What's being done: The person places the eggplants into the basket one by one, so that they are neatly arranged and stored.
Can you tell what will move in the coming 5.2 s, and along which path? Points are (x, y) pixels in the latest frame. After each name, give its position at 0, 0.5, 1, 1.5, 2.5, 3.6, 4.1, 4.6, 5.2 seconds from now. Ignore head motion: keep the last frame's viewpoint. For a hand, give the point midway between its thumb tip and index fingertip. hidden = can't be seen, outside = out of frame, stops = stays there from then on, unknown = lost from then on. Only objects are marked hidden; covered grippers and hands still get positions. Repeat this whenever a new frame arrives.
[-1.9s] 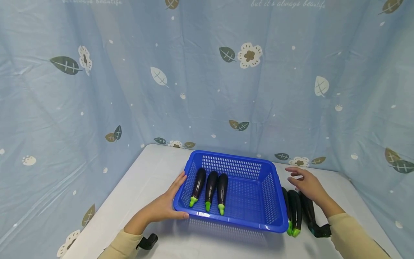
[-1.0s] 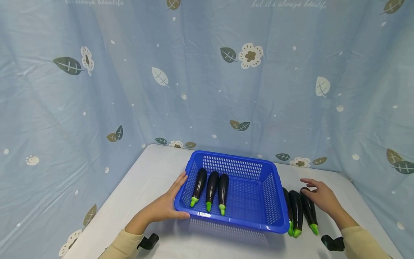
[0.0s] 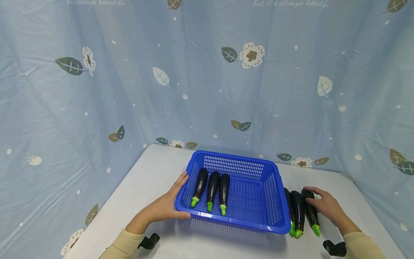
dark purple eggplant with green stem: (311, 209) (311, 210) (312, 208) (311, 205) (303, 198) (293, 190) (290, 186) (284, 182) (270, 177)
right hand: (307, 195) (309, 195) (310, 193) (309, 190) (300, 183) (290, 175) (286, 171) (280, 167) (266, 163)

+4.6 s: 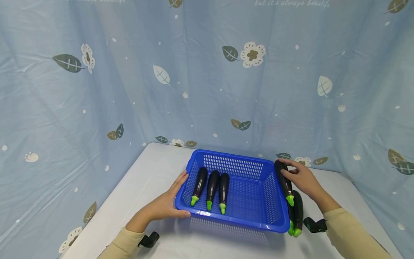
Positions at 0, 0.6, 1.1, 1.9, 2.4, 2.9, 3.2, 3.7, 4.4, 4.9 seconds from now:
dark purple eggplant with green stem: (284, 181) (270, 177) (260, 176) (245, 185) (240, 189) (235, 192) stops
right hand: (280, 166) (266, 163) (255, 162) (239, 173) (234, 178) (231, 181) (232, 182) (233, 181) (240, 178) (247, 172)

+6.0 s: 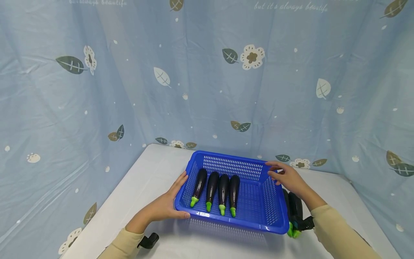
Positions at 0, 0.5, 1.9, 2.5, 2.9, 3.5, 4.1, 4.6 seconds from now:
dark purple eggplant with green stem: (296, 212) (296, 212) (296, 212) (297, 213) (301, 213) (301, 212) (301, 208) (301, 203)
right hand: (267, 169) (278, 173) (294, 195) (294, 198) (298, 198) (299, 197) (299, 193) (299, 189)

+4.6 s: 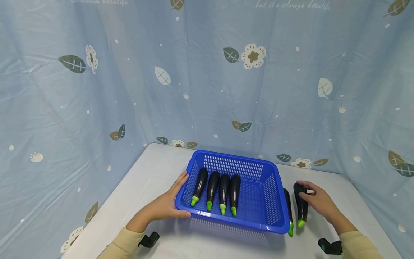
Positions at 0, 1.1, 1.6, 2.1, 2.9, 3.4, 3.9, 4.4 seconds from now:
dark purple eggplant with green stem: (301, 203) (297, 192) (293, 186) (285, 183) (269, 179) (260, 183) (252, 189) (247, 193)
right hand: (300, 189) (295, 177) (290, 172) (283, 169) (265, 165) (256, 170) (247, 177) (242, 183)

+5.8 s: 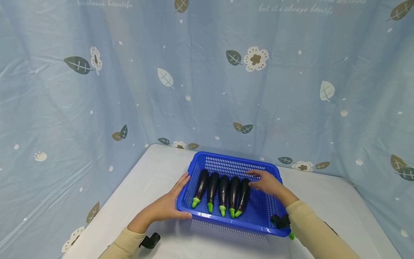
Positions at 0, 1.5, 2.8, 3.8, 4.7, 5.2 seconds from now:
dark purple eggplant with green stem: (290, 211) (290, 211) (290, 211) (296, 215) (304, 217) (304, 216)
right hand: (247, 181) (277, 174) (287, 193) (293, 199) (302, 200) (302, 201)

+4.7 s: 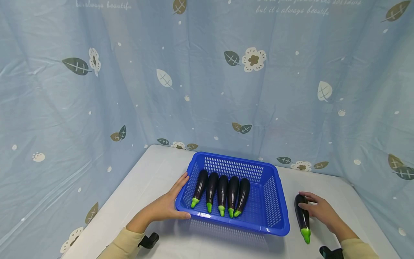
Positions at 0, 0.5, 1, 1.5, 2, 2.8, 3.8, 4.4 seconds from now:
dark purple eggplant with green stem: (302, 216) (302, 215) (302, 216) (301, 214) (299, 209) (296, 200) (289, 188) (277, 185)
right hand: (301, 200) (300, 200) (300, 200) (300, 197) (298, 193) (294, 184) (287, 174) (274, 170)

